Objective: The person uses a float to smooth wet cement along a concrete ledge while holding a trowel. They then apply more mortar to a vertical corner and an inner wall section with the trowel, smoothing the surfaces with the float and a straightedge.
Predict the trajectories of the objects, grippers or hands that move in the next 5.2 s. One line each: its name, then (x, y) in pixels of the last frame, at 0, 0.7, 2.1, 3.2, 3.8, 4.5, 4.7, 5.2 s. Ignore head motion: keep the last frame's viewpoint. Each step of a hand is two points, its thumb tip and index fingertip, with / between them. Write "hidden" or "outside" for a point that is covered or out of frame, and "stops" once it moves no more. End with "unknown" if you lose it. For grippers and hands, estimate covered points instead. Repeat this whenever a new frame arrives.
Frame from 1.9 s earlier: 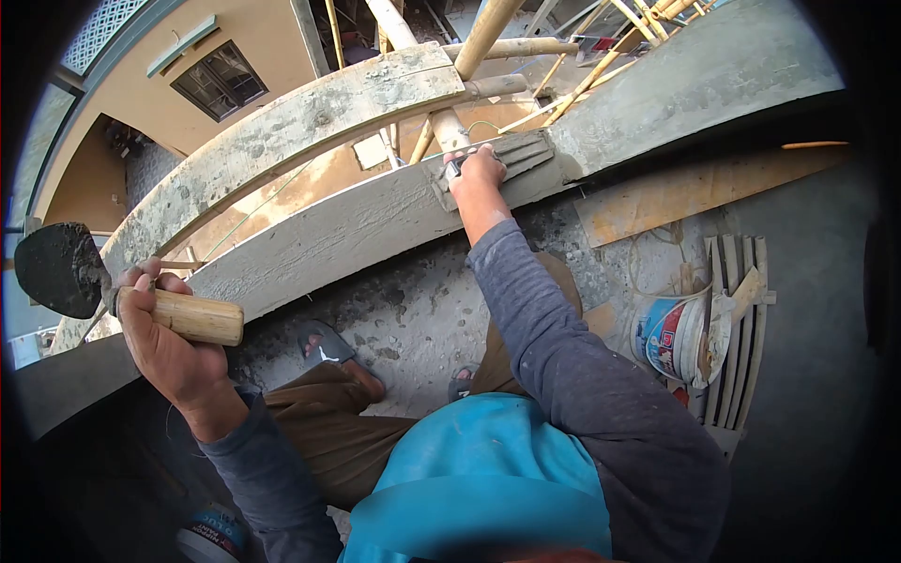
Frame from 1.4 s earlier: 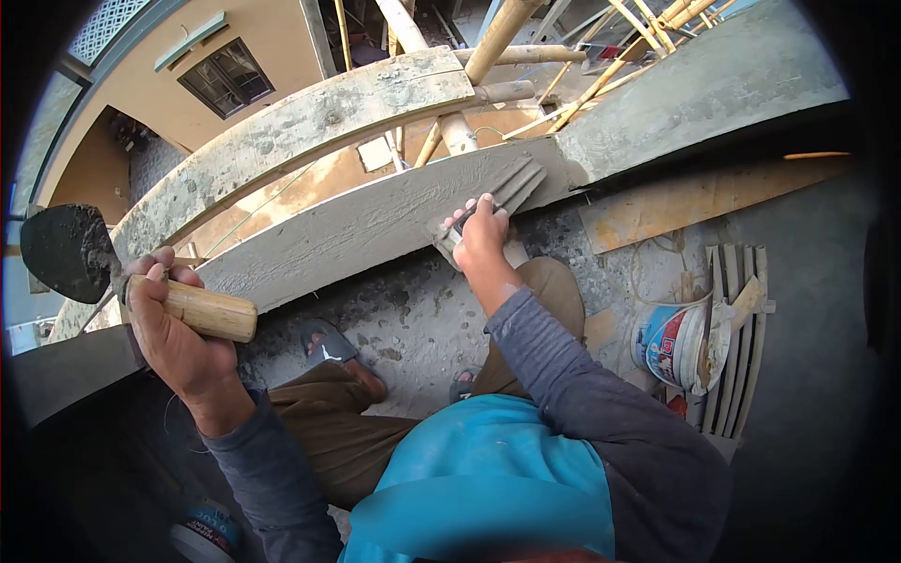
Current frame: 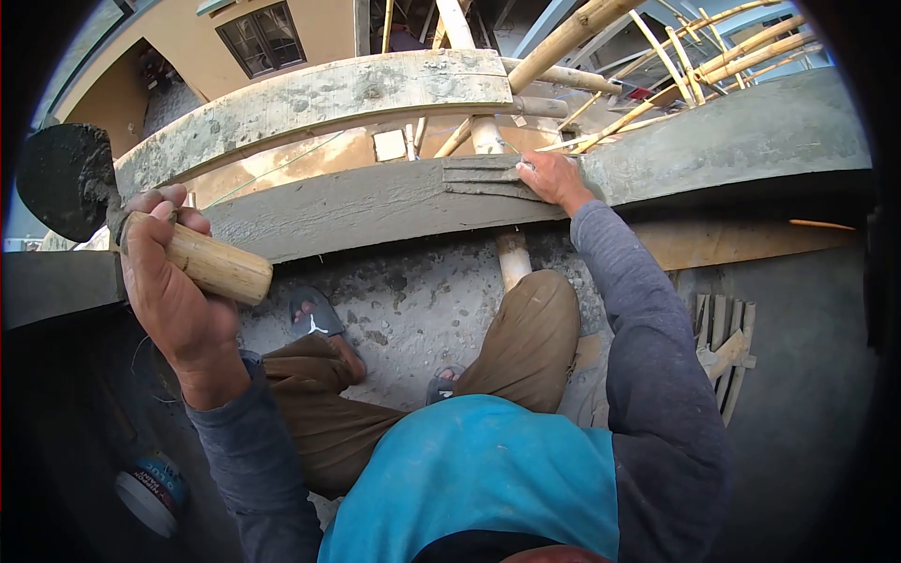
wooden-handled trowel: (120, 222) (147, 189) (148, 181) (98, 241) (94, 243) (86, 257) (89, 252) (68, 262)
ribbed grey plastering float: (507, 177) (499, 178) (468, 180) (477, 184) (401, 187) (434, 186) (380, 191) (390, 191)
left hand: (154, 211)/(165, 188) (183, 180)/(193, 164) (187, 173)/(196, 154) (126, 220)/(136, 215) (122, 223)/(128, 207) (113, 235)/(123, 223) (113, 228)/(125, 216) (85, 233)/(86, 216)
right hand: (522, 164)/(526, 158) (514, 161)/(518, 161) (483, 166)/(492, 167) (489, 174)/(499, 170) (411, 170)/(425, 166) (443, 173)/(455, 168) (390, 177)/(403, 171) (400, 175)/(413, 167)

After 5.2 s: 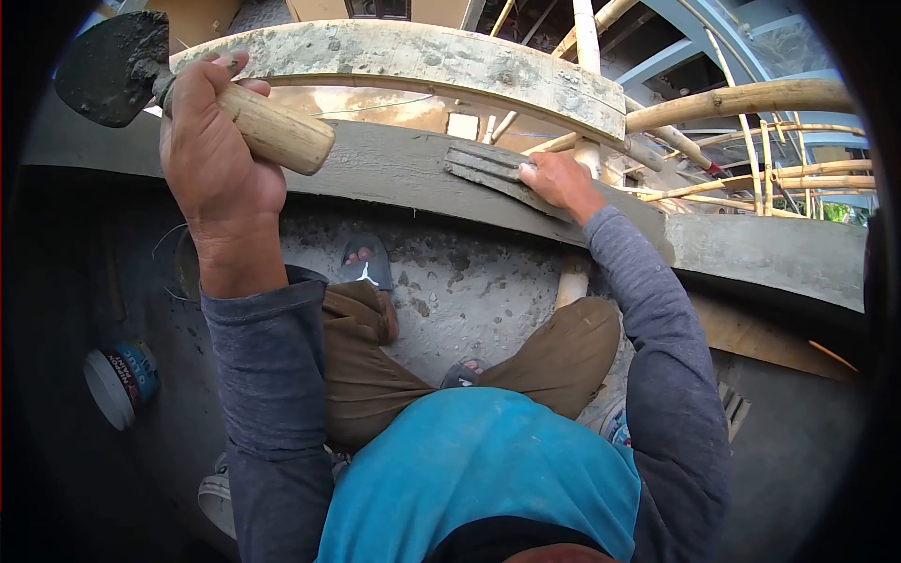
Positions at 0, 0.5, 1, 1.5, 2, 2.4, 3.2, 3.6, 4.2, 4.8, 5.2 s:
wooden-handled trowel: (165, 90) (155, 99) (176, 82) (156, 93) (181, 70) (142, 104) (132, 111) (96, 155) (91, 164) (103, 141) (138, 89)
ribbed grey plastering float: (508, 177) (472, 169) (472, 167) (443, 160) (430, 156) (455, 163) (438, 161) (383, 154) (382, 153) (368, 172) (451, 182)
left hand: (212, 63)/(216, 49) (200, 70)/(207, 58) (224, 52)/(234, 46) (189, 70)/(199, 58) (217, 48)/(224, 38) (174, 78)/(182, 67) (161, 82)/(171, 77) (118, 120)/(122, 113) (103, 127)/(114, 122) (134, 102)/(141, 92) (176, 63)/(183, 56)
right hand: (526, 167)/(536, 165) (489, 161)/(504, 159) (487, 159)/(501, 155) (457, 150)/(476, 149) (441, 150)/(460, 144) (470, 158)/(491, 158) (447, 150)/(468, 149) (392, 139)/(415, 136) (387, 139)/(409, 135) (358, 166)/(373, 178) (450, 183)/(460, 194)

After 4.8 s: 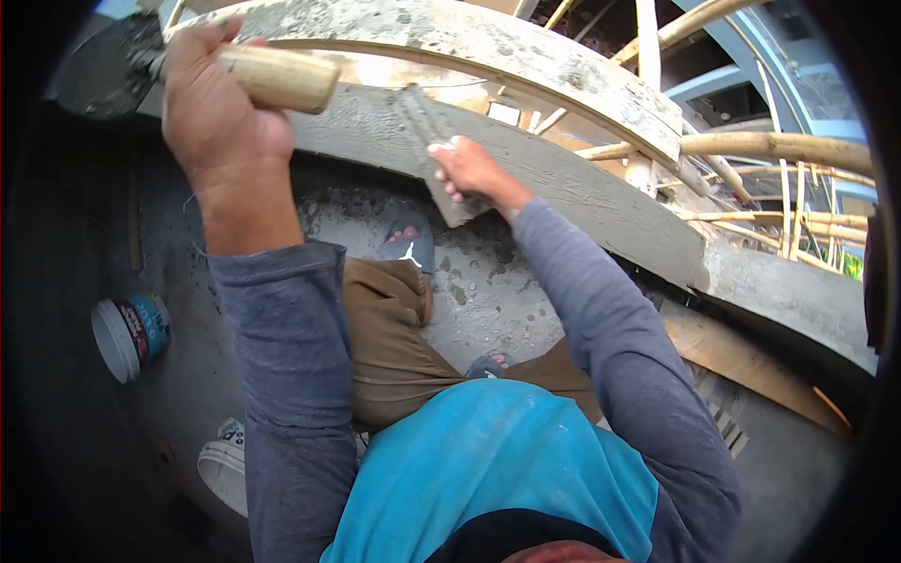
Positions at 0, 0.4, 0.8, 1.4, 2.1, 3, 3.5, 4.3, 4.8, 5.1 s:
wooden-handled trowel: (159, 66) (217, 11) (246, 5) (204, 42) (255, 8) (256, 6) outside outside stops
ribbed grey plastering float: (439, 152) (520, 177) (641, 253) (565, 181) (621, 213) (586, 193) (610, 209) (649, 239) (668, 256) (681, 275)
left hand: (209, 25)/(218, 17) outside outside (272, 9)/(277, 4) outside outside outside outside stops
right hand: (431, 145)/(442, 159) (521, 177)/(526, 190) (651, 242)/(634, 251) (581, 178)/(592, 172) (638, 210)/(643, 206) (599, 195)/(613, 193) (624, 207)/(634, 204) (661, 240)/(670, 235) (678, 255)/(687, 252) (687, 276)/(695, 278)

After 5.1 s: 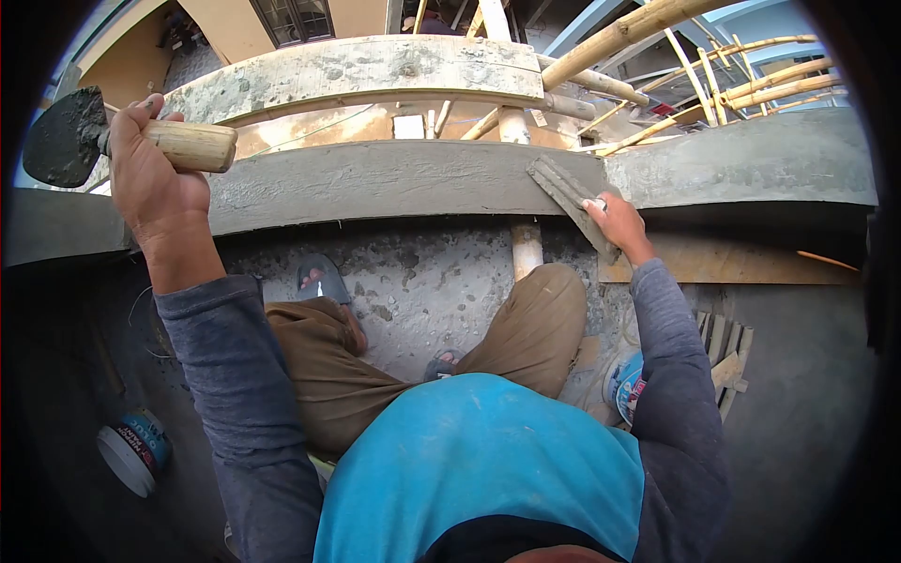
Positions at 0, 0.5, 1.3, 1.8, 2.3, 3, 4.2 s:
wooden-handled trowel: (106, 141) (101, 147) (107, 137) (115, 124) (119, 122) (115, 127) (99, 150)
ribbed grey plastering float: (580, 204) (513, 189) (507, 191) (507, 189) (514, 200) (573, 210) (580, 184)
left hand: (138, 104)/(144, 97) (133, 110)/(139, 102) (140, 100)/(146, 93) (151, 90)/(156, 83) (155, 87)/(161, 80) (149, 93)/(156, 85) (129, 114)/(137, 105)
right hand: (585, 202)/(599, 200) (521, 184)/(538, 181) (516, 185)/(535, 186) (518, 182)/(535, 181) (526, 195)/(545, 196) (583, 203)/(595, 209) (577, 178)/(590, 190)

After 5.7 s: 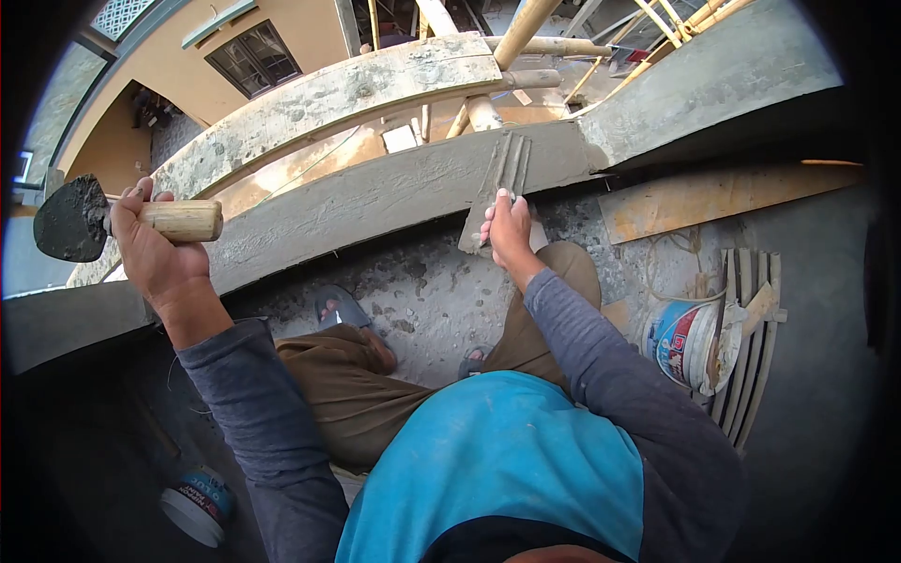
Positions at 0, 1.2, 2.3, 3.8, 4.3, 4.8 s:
wooden-handled trowel: (108, 221) (113, 217) (119, 204) (113, 212) (121, 306) (348, 269)
ribbed grey plastering float: (497, 194) (525, 212) (482, 231) (529, 212) (413, 254) (369, 260)
left hand: (130, 192)/(133, 184) (136, 187)/(139, 181) (143, 175)/(145, 166) (136, 183)/(139, 176) (154, 273)/(150, 262) (373, 282)/(373, 277)
right hand: (509, 188)/(502, 202) (523, 207)/(520, 219) (470, 229)/(472, 241) (528, 203)/(523, 215) (395, 265)/(404, 275) (396, 286)/(401, 258)

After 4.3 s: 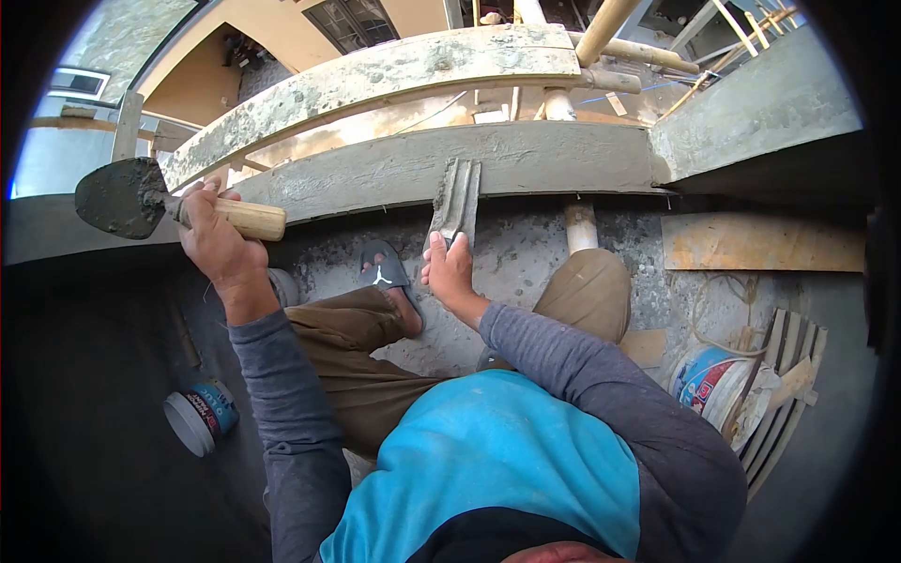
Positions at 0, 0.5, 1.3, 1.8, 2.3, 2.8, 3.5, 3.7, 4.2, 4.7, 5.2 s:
wooden-handled trowel: (170, 205) (386, 222) (306, 172) (219, 237) (366, 186) (593, 189) (609, 194) (620, 197) (532, 215) (597, 205) (559, 201)
ribbed grey plastering float: (453, 222) (402, 215) (297, 201) (202, 298) (245, 313) (241, 308) (270, 291) (270, 287) (276, 260) (280, 257) (273, 242)
left hand: (204, 184)/(203, 176) (406, 238)/(409, 235) (315, 203)/(340, 199) (206, 316)/(214, 308) (227, 323)/(245, 320) (240, 318)/(248, 297) (274, 297)/(283, 278) (269, 295)/(279, 272) (267, 269)/(280, 247) (278, 264)/(293, 248) (291, 247)/(307, 235)
right hand: (434, 229)/(441, 241) (419, 242)/(434, 220) (309, 241)/(325, 214) (234, 293)/(245, 245) (376, 237)/(385, 213) (599, 203)/(617, 192) (617, 207)/(630, 205) (621, 208)/(633, 210) (516, 218)/(521, 224) (592, 193)/(585, 202) (537, 210)/(556, 207)

